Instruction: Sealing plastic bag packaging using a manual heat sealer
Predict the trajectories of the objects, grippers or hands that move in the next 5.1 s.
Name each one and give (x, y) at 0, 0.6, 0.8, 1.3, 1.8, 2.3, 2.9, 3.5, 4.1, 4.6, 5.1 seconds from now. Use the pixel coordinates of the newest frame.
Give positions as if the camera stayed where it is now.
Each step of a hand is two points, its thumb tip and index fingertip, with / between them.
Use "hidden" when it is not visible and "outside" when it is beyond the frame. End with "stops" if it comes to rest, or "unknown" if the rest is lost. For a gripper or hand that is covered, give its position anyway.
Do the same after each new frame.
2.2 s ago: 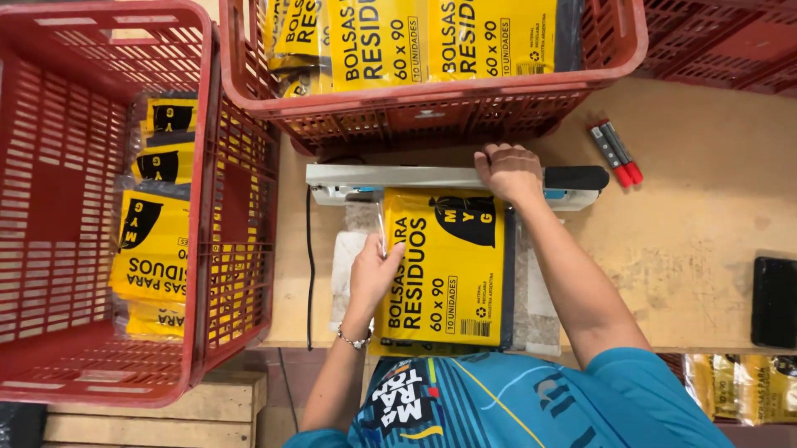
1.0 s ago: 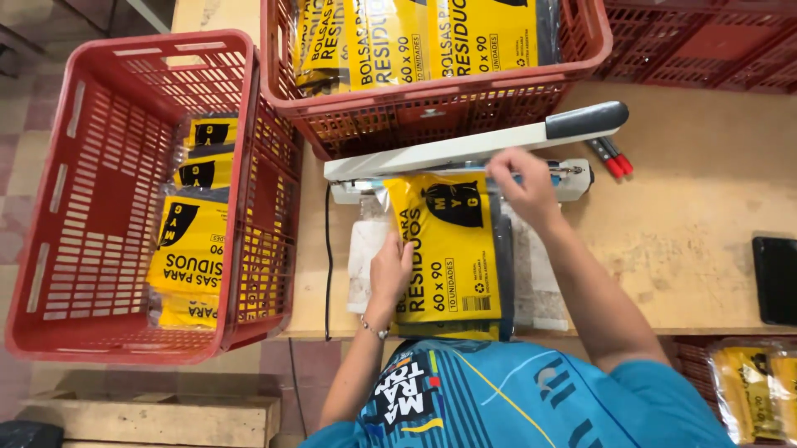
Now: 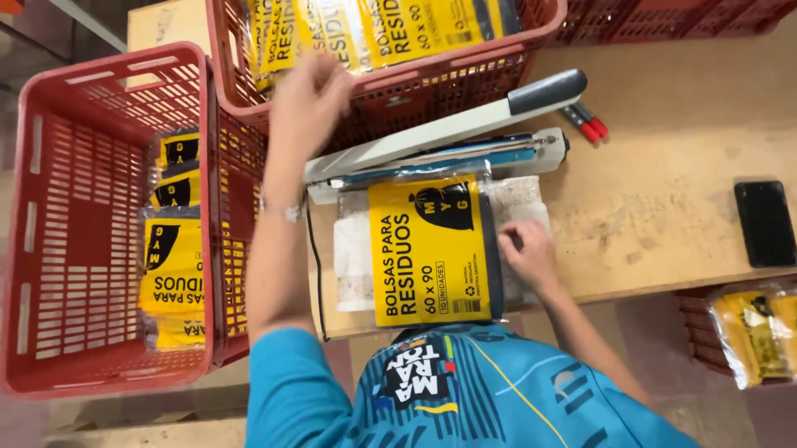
heat sealer lever arm with dark grip: (448, 128) (448, 128) (448, 128) (448, 128) (438, 127) (433, 149) (443, 151) (439, 149) (440, 146) (443, 127) (443, 127)
yellow trash bag package: (433, 251) (434, 248) (437, 238) (440, 232) (440, 230) (442, 233) (449, 235) (449, 235) (449, 235) (444, 238) (421, 240)
yellow trash bag package: (174, 264) (174, 264) (174, 264) (174, 264) (174, 264) (174, 264) (174, 264) (192, 264) (189, 264) (188, 263) (180, 259)
yellow trash bag package: (179, 332) (179, 332) (179, 332) (179, 332) (179, 332) (179, 332) (179, 332) hidden hidden hidden (194, 327)
left hand: (349, 76)/(343, 76) (382, 227)/(370, 219) (378, 207)/(355, 200) (382, 204)/(358, 194) (365, 195)/(359, 189) (366, 192)/(360, 193) (211, 219)/(211, 227) (170, 276)/(173, 289) (169, 281)/(166, 295) (167, 268)/(159, 289) (149, 272)/(137, 280)
right hand: (499, 238)/(500, 233) (471, 172)/(477, 172) (483, 162)/(488, 163) (486, 155)/(494, 141) (427, 104)/(435, 101) (430, 130)/(446, 132) (440, 131)/(457, 133) (436, 127)/(452, 130) (436, 126)/(449, 125) (452, 230)/(498, 210) (447, 225)/(457, 226)

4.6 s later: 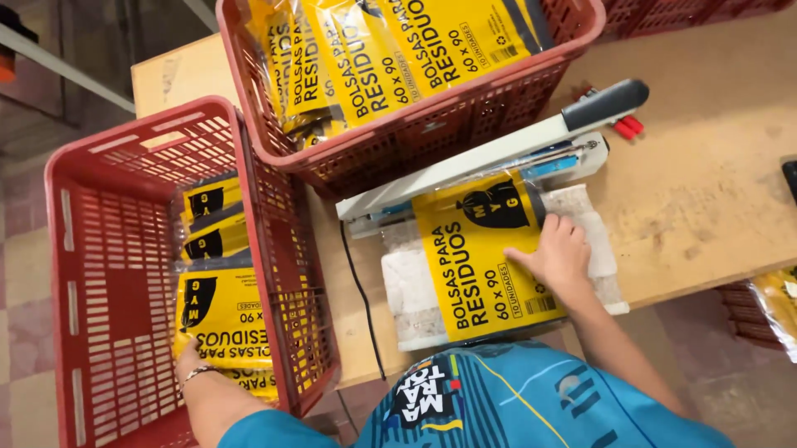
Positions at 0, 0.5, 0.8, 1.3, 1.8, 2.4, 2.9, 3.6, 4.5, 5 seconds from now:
heat sealer lever arm with dark grip: (496, 148) (496, 148) (496, 148) (496, 148) (496, 148) (496, 148) (496, 148) (496, 148) (468, 172) (468, 170)
yellow trash bag package: (491, 255) (470, 259) (440, 283) (425, 29) (485, 44) stops
yellow trash bag package: (227, 314) (219, 312) (216, 312) (83, 314) (405, 265) (503, 278) (494, 267) (492, 252) stops
yellow trash bag package: hidden (245, 378) (240, 376) hidden hidden hidden hidden (516, 334) stops
left hand: (207, 322)/(200, 344) (191, 329)/(178, 339) (163, 313)/(154, 320) (27, 304)/outside (360, 280)/(303, 239) (421, 221)/(414, 223) (409, 221)/(406, 225) (412, 209)/(406, 216) (410, 215)/(401, 221) (433, 270)/(426, 277)
right hand: (505, 248)/(551, 221) (501, 243)/(510, 243) (476, 271)/(483, 271) outside (477, 238)/(456, 190) (541, 245)/(552, 224) (528, 178)/(530, 177) (531, 165)/(540, 160) (466, 154)/(484, 151) (463, 160)/(483, 151)

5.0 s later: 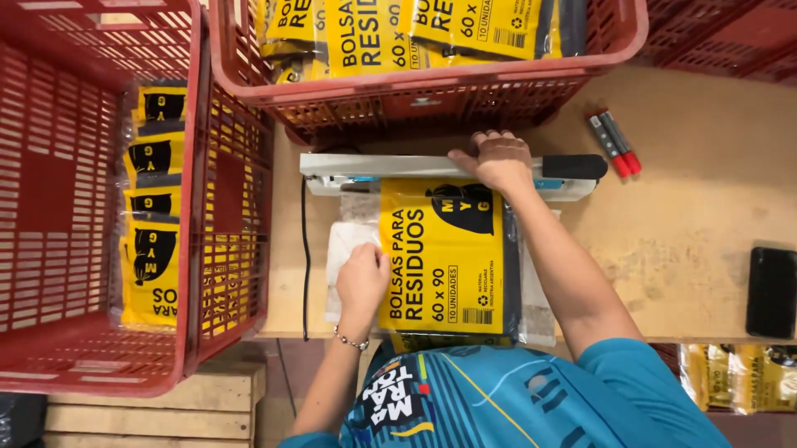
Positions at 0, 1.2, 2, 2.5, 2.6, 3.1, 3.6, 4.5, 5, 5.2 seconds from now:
heat sealer lever arm with dark grip: (453, 165) (458, 174) (478, 157) (478, 157) (478, 157) (478, 157) (478, 157) (472, 166) (452, 171) (456, 172)
yellow trash bag package: (448, 255) (452, 246) (433, 267) (375, 89) (359, 40) stops
yellow trash bag package: (448, 341) (448, 341) (448, 341) (452, 287) (449, 284) (451, 280) (457, 286) (446, 256) stops
left hand: (386, 257)/(378, 262) (422, 251)/(392, 246) (417, 299)/(408, 305) unknown
right hand: (451, 154)/(477, 149) (460, 154)/(476, 150) (537, 275)/(535, 277) (513, 280)/(518, 277) (511, 279)/(517, 275) (499, 227)/(511, 221) (518, 221)/(522, 226) (463, 152)/(474, 150) (450, 160)/(473, 152) (450, 162)/(472, 153)

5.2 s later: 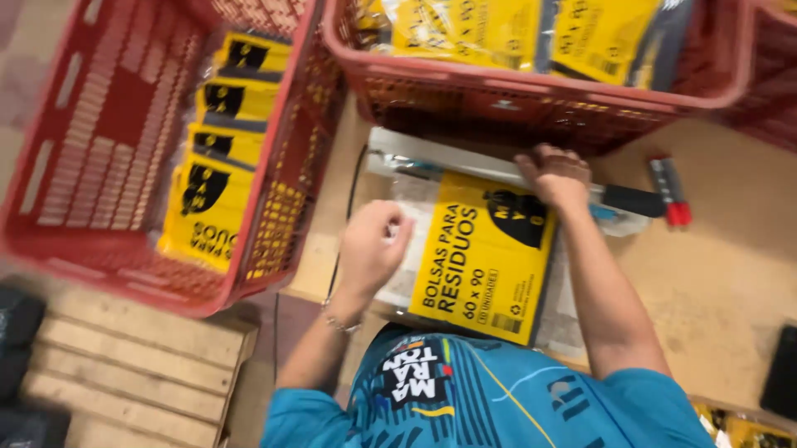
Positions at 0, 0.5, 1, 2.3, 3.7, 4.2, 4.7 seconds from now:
heat sealer lever arm with dark grip: (516, 172) (519, 171) (521, 173) (550, 159) stops
yellow trash bag package: (483, 258) (483, 258) (483, 258) (479, 251) (635, 75) stops
yellow trash bag package: (205, 212) (223, 215) (221, 214) (203, 214) (388, 332) (570, 339) (520, 315)
yellow trash bag package: (224, 144) (224, 144) (224, 144) (224, 144) (397, 361) (564, 397) hidden
left hand: (410, 214)/(399, 219) (194, 167)/(204, 159) (212, 169)/(217, 154) (180, 171)/(183, 163) (374, 286)/(381, 312) (513, 417)/(511, 426) (559, 251)/(599, 263)
right hand: (517, 159)/(536, 158) (514, 155)/(534, 156) (522, 154)/(537, 146) (506, 251)/(539, 267) (429, 350)/(427, 254) (536, 334)/(554, 342) (534, 308)/(537, 304)

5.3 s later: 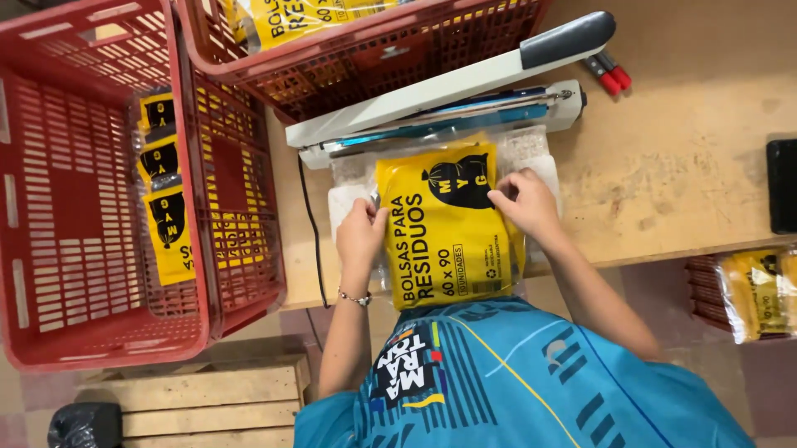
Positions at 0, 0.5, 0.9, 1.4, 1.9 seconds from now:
yellow trash bag package: (446, 227) (445, 215) (446, 221) (445, 201) (441, 199)
left hand: (390, 213)/(375, 219) (373, 195)/(367, 199) (378, 179)/(375, 181) (368, 159)/(364, 160) (364, 155)/(360, 161)
right hand: (486, 196)/(498, 191) (496, 163)/(506, 157) (499, 173)/(507, 170) (498, 117)/(508, 117) (428, 59)/(447, 59)

